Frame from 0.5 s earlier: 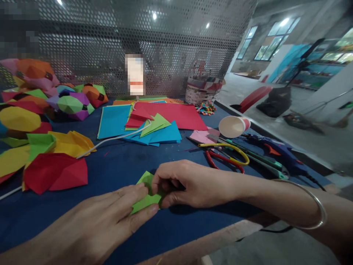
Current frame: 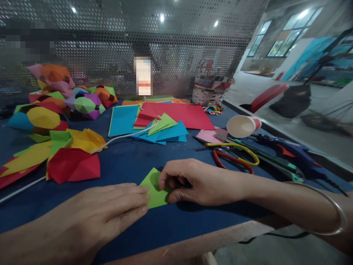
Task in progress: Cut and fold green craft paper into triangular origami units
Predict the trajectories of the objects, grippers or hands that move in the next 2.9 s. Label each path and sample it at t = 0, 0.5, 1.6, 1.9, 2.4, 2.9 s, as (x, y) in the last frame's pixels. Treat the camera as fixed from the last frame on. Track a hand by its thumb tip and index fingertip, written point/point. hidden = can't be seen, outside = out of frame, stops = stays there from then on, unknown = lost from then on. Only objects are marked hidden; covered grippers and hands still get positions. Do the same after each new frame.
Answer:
green craft paper sheet: (155, 190) (148, 195) (151, 193) (151, 195) (149, 196) (154, 191)
right hand: (167, 205)/(163, 194) (165, 204)/(162, 194) (167, 205)/(164, 195) (166, 204)/(162, 194) (166, 203)/(162, 194) (168, 201)/(160, 202)

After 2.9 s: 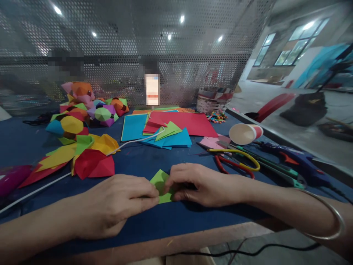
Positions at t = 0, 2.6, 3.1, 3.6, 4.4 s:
green craft paper sheet: (161, 188) (166, 188) (168, 190) (166, 189) (164, 189)
left hand: (133, 200)/(162, 208) (127, 204)/(158, 207) (126, 202)/(157, 209) unknown

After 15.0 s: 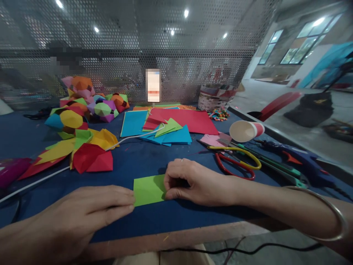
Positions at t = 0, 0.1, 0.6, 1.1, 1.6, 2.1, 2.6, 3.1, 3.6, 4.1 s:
green craft paper sheet: (154, 189) (156, 189) (157, 188) (157, 188) (159, 193) (162, 178) (155, 196) (154, 198) (154, 189) (155, 187)
left hand: (108, 211)/(138, 209) (121, 209)/(152, 208) (131, 197)/(161, 208) (107, 213)/(137, 213) (157, 179)/(159, 179) (141, 159)/(145, 173) (124, 192)/(148, 193) (130, 210)/(145, 208) unknown
right hand: (163, 200)/(171, 196) (164, 199)/(171, 195) (166, 198)/(171, 196) (164, 197)/(164, 175) (164, 193)/(173, 180) (171, 203)/(166, 181) (174, 195)/(173, 194) (171, 213)/(178, 212) (163, 180)/(177, 185) (165, 176)/(172, 180)

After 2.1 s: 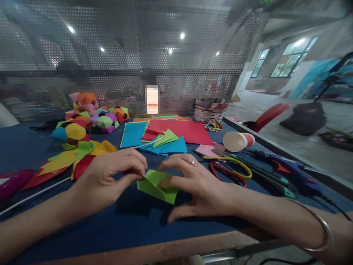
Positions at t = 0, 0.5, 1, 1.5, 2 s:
green craft paper sheet: (157, 187) (151, 205) (150, 208) (151, 198) (151, 197)
left hand: (139, 169)/(142, 182) (122, 202)/(144, 202) (126, 221)/(141, 218) unknown
right hand: (166, 212)/(161, 191) (169, 204)/(168, 204) (165, 221)/(173, 221) (160, 190)/(172, 195) (162, 186)/(168, 190)

